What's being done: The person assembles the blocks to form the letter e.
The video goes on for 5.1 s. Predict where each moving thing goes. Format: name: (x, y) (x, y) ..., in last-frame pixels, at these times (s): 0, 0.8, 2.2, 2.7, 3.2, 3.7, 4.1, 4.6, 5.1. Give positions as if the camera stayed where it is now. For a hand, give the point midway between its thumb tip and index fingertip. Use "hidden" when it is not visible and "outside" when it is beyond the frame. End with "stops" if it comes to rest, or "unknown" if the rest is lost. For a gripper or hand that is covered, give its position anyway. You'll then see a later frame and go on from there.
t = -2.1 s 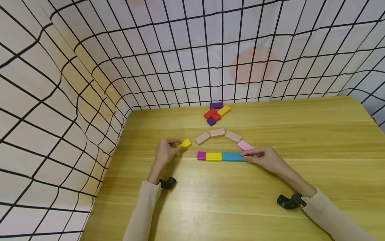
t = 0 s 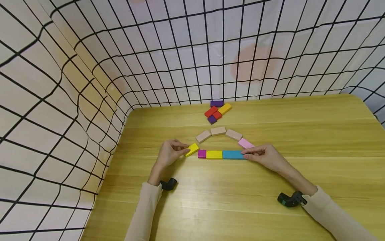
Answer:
left hand: (192, 149) (193, 150) (198, 153) (197, 151) (197, 151) (197, 152) (197, 134) (208, 114) (213, 112)

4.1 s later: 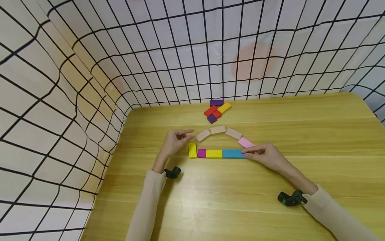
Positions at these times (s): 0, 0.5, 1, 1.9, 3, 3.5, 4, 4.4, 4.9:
long red block: (211, 110) (211, 110) (212, 110) (179, 133) (189, 162) (200, 169) stops
left hand: (197, 134) (208, 113) (213, 112) (179, 132) (191, 163) (201, 169) stops

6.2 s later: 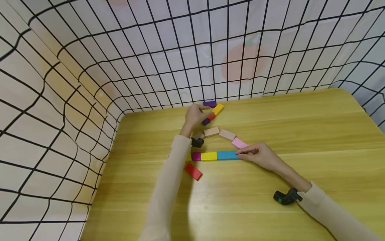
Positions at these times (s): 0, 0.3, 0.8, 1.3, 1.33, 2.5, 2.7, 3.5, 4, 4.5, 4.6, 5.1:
orange-yellow rectangular block: (218, 109) (218, 109) (220, 112) (221, 112) (221, 112) (219, 129) (213, 150) (211, 179) (211, 182) stops
left hand: (215, 111) (219, 111) (220, 114) (223, 113) (223, 113) (220, 130) (214, 150) (213, 178) (213, 180) (212, 180) (211, 176) (203, 118)

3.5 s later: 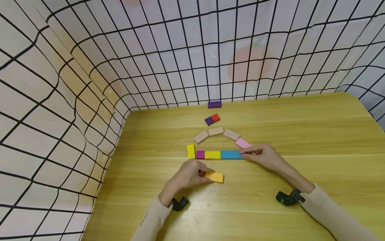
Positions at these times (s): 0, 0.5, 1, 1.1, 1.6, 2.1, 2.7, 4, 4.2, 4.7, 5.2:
long purple block: (215, 104) (215, 104) (215, 104) (215, 104) (215, 104) (215, 105) (216, 105) (217, 110) (217, 110) (215, 108) (220, 145)
left hand: (216, 177) (217, 178) (216, 178) (215, 174) (208, 117) (214, 107) (215, 105) (220, 110) (219, 110) (218, 110) (224, 147)

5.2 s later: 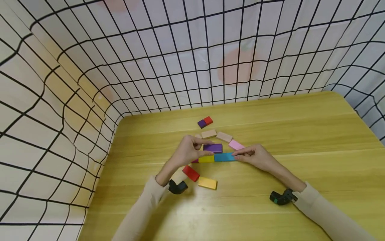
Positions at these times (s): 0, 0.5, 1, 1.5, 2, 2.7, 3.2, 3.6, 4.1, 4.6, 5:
long purple block: (213, 148) (227, 182) (228, 188) (226, 190) (225, 191) stops
small purple square block: (202, 124) (202, 124) (202, 124) (202, 124) (202, 124) (202, 124) (202, 124) (202, 124) (202, 123) (201, 124) (209, 130)
left hand: (217, 149) (232, 180) (232, 188) (229, 190) (228, 191) (228, 191) (215, 157) (202, 123) (206, 122) (205, 124) (214, 131)

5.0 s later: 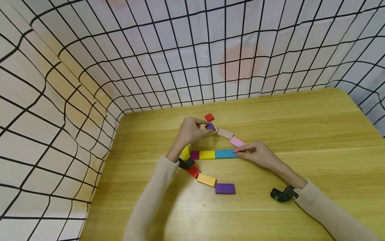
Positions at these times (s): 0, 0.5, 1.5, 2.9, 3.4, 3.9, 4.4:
small purple square block: (210, 127) (247, 180) (239, 190) stops
left hand: (215, 129) (250, 178) (243, 191) (239, 186) (208, 179) stops

